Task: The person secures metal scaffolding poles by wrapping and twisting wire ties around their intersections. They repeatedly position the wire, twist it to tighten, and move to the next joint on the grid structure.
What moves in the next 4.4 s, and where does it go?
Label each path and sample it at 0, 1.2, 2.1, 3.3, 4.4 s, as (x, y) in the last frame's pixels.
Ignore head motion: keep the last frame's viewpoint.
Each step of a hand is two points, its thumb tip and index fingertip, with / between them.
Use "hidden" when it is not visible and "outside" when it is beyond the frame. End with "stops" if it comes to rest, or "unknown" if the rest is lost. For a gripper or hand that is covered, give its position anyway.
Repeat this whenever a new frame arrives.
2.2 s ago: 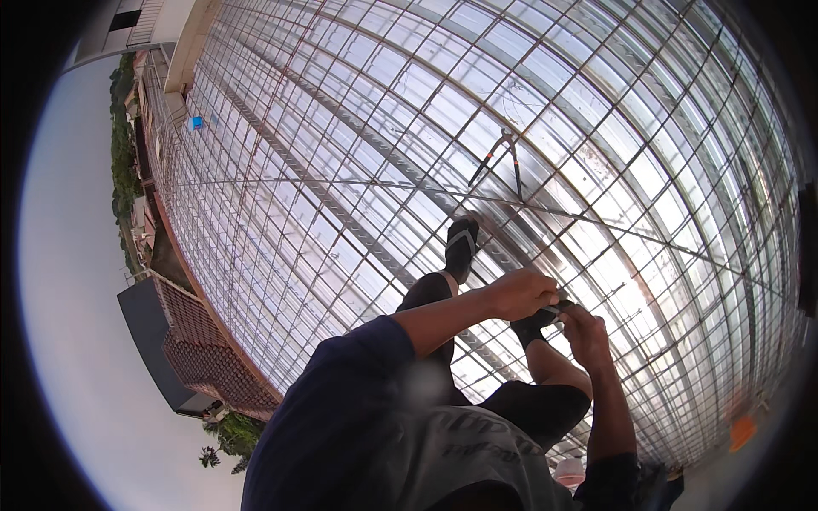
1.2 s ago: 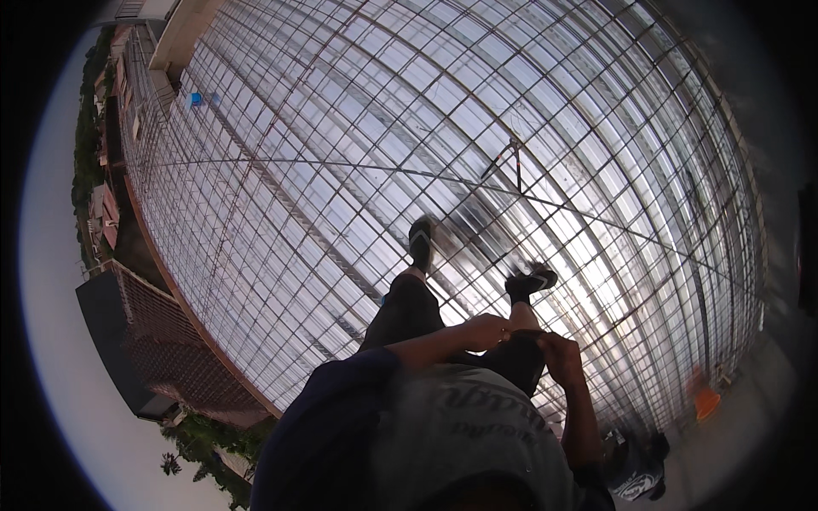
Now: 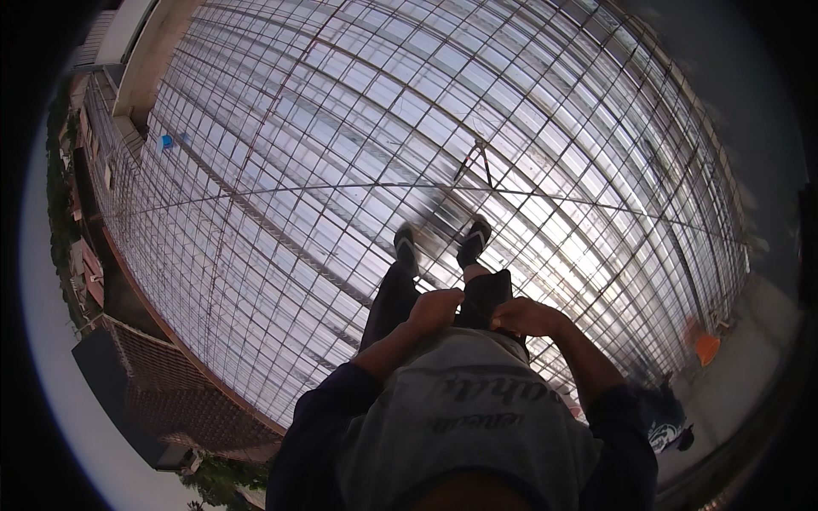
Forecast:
thin tie wire strands: (476, 310) (397, 269) (394, 185) (415, 188) (417, 185)
left hand: (456, 303)/(456, 300) (384, 273)/(384, 275) (394, 184)/(392, 183) (412, 182)/(411, 181) (414, 187)/(412, 183)
right hand: (496, 323)/(495, 326) (419, 274)/(417, 273) (437, 214)/(436, 212) (418, 197)/(418, 199) (425, 185)/(426, 184)

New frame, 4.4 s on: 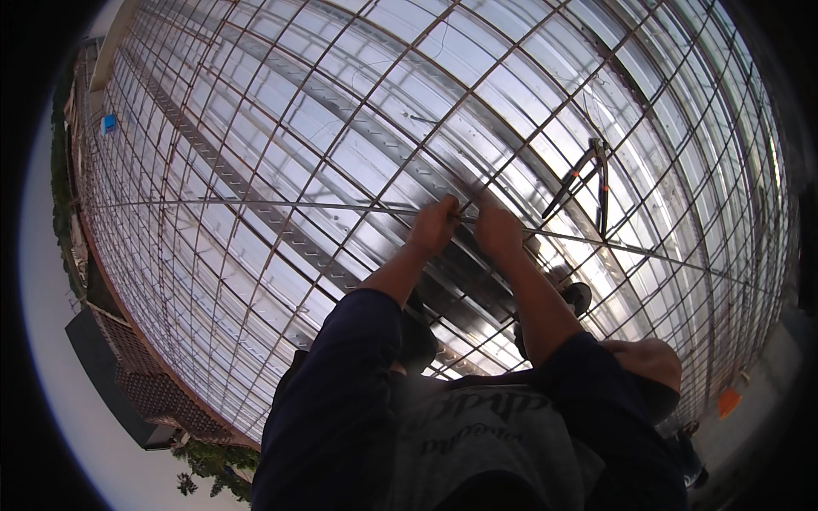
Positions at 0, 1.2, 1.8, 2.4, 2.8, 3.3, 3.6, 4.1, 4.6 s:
long black pincers with orange marks: (589, 175) (589, 175) (465, 85) (503, 215) (500, 217) (494, 220) (501, 248) (502, 250) (507, 257)
left hand: (455, 220)/(453, 211) (469, 152)/(460, 138) (472, 61)/(453, 73) (477, 221)/(478, 242) (476, 234)/(478, 249) (473, 236)/(472, 251) (449, 236)/(454, 244) (493, 253)/(501, 240) (501, 258)/(504, 243)
right hand: (479, 218)/(481, 215) (597, 166)/(606, 173) (479, 128)/(496, 99) (529, 228)/(524, 220) (523, 230)/(522, 224) (513, 238)/(516, 231) (490, 272)/(498, 272) (492, 277)/(503, 277) (494, 272)/(491, 278)

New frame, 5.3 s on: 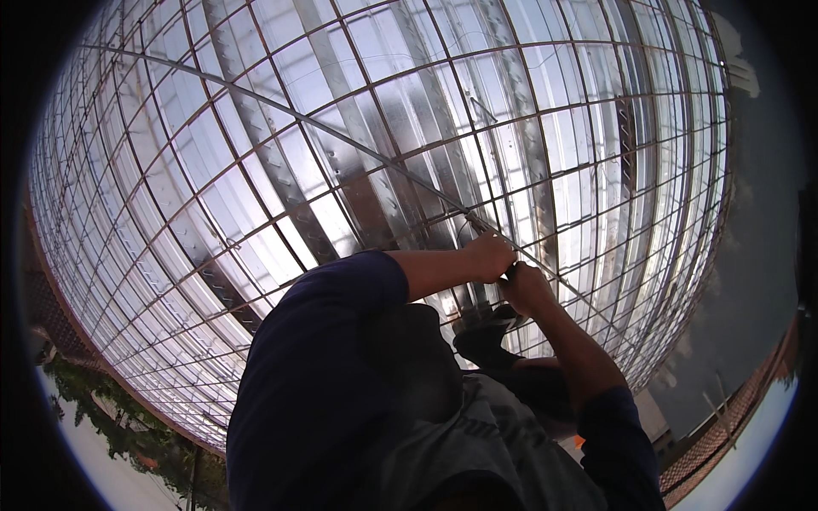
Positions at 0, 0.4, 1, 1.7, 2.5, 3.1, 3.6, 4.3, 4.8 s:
long black pincers with orange marks: (501, 262) (495, 272) (506, 256) (506, 258) (505, 265) (499, 268) (498, 265) (504, 258) (547, 209)
thin tie wire strands: hidden hidden hidden hidden hidden hidden hidden (448, 173) (434, 159)
left hand: (496, 272)/(499, 267) (496, 275)/(505, 261) (505, 258)/(514, 251) (507, 263)/(515, 254) (507, 267)/(516, 259) (496, 273)/(507, 268) (475, 220)/(459, 213) (448, 175)/(448, 184) (428, 161)/(431, 162)
right hand: (507, 281)/(512, 280) (491, 286)/(492, 297) (518, 279)/(526, 270) (518, 289)/(531, 271) (517, 292)/(530, 274) (497, 298)/(497, 298) (509, 298)/(501, 302) (502, 308)/(499, 278) (499, 217)/(514, 194)

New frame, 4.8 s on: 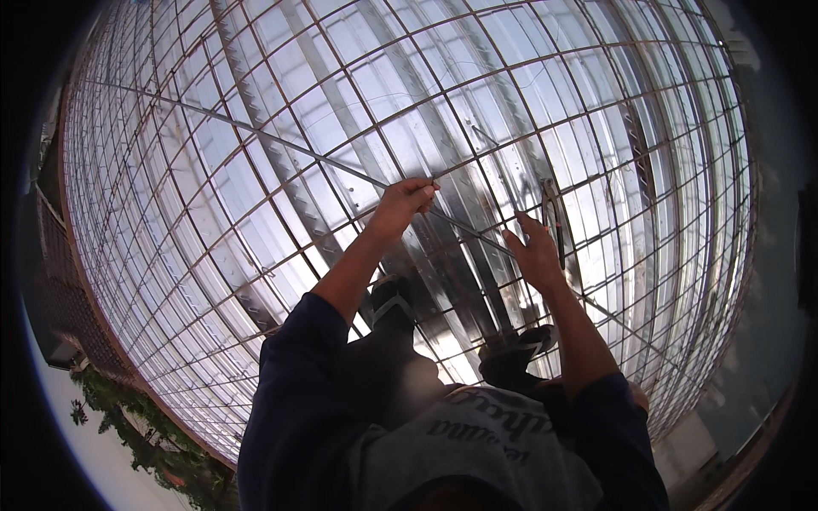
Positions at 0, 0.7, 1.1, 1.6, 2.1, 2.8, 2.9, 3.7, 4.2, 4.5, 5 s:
long black pincers with orange marks: (553, 222) (553, 222) (554, 220) (558, 221) (602, 420) (729, 449) (745, 449) outside outside outside outside
thin tie wire strands: (437, 187) (462, 218) (431, 192) (438, 220) hidden hidden hidden (108, 426) (95, 436) (108, 468) hidden
left hand: (431, 188)/(435, 190) (458, 212)/(456, 209) (434, 202)/(435, 203) (439, 215)/(435, 222) (535, 358)/(524, 357) outside outside (106, 437)/(116, 427) (93, 443)/(100, 431) unknown
right hand: (507, 237)/(520, 213) (459, 222)/(458, 230) (532, 246)/(561, 228) (545, 246)/(555, 240) (581, 429)/(581, 433) (699, 450)/(698, 455) (716, 448)/(713, 455) outside outside outside outside

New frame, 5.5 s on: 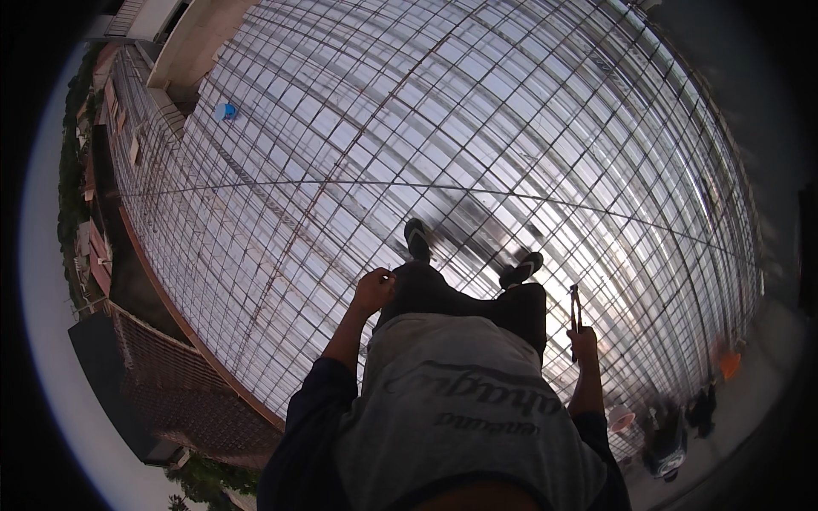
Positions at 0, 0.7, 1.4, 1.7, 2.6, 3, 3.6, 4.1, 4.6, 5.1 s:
long black pincers with orange marks: (576, 313) (518, 293) (466, 235) (453, 229) stops
thin tie wire strands: hidden (357, 233) (429, 190) (454, 187) (470, 183) (473, 188) (462, 194) stops
left hand: (391, 279)/(391, 277) (355, 242)/(356, 241) (430, 190)/(425, 195) (454, 185)/(452, 189) (470, 178)/(469, 180) (470, 185)/(470, 184) (460, 183)/(462, 181) (465, 188)/(466, 186) stops
right hand: (568, 332)/(576, 333) (514, 317)/(529, 306) (477, 249)/(478, 244) (465, 242)/(465, 235) (473, 183)/(472, 188) (478, 190)/(478, 194) (469, 204)/(465, 206) (465, 198)/(463, 199) (467, 196)/(464, 199) (469, 190)/(466, 196)

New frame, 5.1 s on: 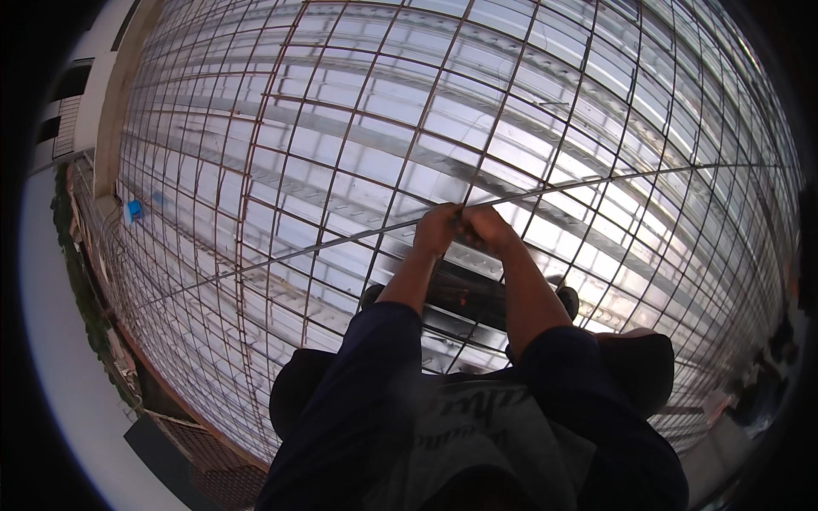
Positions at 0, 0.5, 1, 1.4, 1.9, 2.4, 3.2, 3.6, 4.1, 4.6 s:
long black pincers with orange marks: (463, 298) (463, 298) (463, 298) (463, 298) (463, 298) (463, 298) (489, 261) (505, 214) (499, 221) (493, 228)
thin tie wire strands: (460, 216) (461, 216) (463, 213) (460, 210) (460, 211) (468, 218) (476, 206) stops
left hand: (455, 219)/(461, 209) (462, 219)/(463, 208) (460, 213)/(459, 209) (457, 210)/(458, 208) (455, 214)/(465, 213) (465, 220)/(472, 211) (459, 212)/(479, 198) (459, 214)/(475, 205) (457, 215)/(475, 205) (458, 216)/(470, 198)
right hand: (462, 212)/(460, 225) (465, 209)/(465, 222) (466, 217)/(466, 219) (461, 216)/(464, 218) (464, 211)/(468, 219) (461, 231)/(474, 236) (500, 284)/(493, 260) (519, 224)/(504, 194) (510, 234)/(495, 202) (496, 239)/(491, 213)

